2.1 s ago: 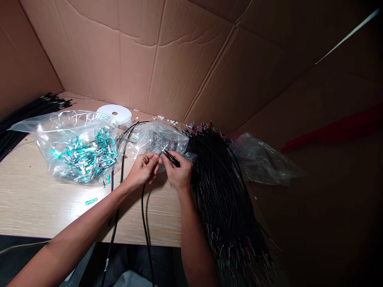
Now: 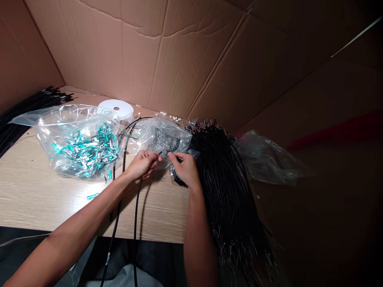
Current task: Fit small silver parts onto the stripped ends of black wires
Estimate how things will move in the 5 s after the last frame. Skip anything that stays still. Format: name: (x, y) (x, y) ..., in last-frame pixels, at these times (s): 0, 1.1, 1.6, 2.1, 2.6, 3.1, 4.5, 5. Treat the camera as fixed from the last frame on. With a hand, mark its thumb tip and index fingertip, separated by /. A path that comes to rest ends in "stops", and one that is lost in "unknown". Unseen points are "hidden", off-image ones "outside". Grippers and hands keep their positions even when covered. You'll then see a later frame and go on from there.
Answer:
small black pliers: (177, 160) (170, 156) (174, 155) (171, 155) (171, 154) (175, 154) (177, 154) (181, 152)
left hand: (163, 155)/(161, 160) (159, 154)/(158, 163) (158, 149)/(160, 158) (161, 147)/(160, 158) (160, 151)/(157, 155) (162, 149)/(160, 156) (164, 148)/(160, 159) (168, 156)/(166, 164)
right hand: (169, 153)/(168, 160) (163, 154)/(164, 159) (167, 152)/(168, 158) (164, 152)/(164, 156) (164, 152)/(162, 154) (168, 151)/(167, 155) (171, 149)/(169, 156) (173, 147)/(176, 156)

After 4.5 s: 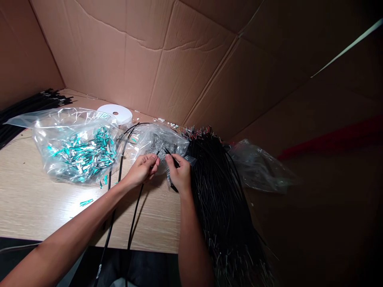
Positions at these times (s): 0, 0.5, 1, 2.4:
left hand: (162, 154)/(157, 165) (165, 162)/(162, 169) (163, 164)/(161, 171) (161, 154)/(157, 162)

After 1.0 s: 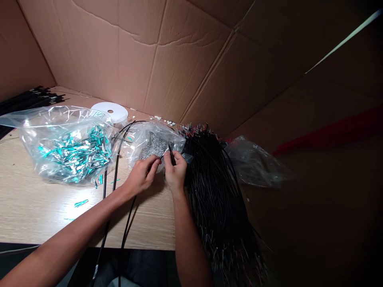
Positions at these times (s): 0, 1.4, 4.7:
left hand: (159, 162)/(157, 169) (157, 152)/(153, 160) (157, 162)/(156, 168)

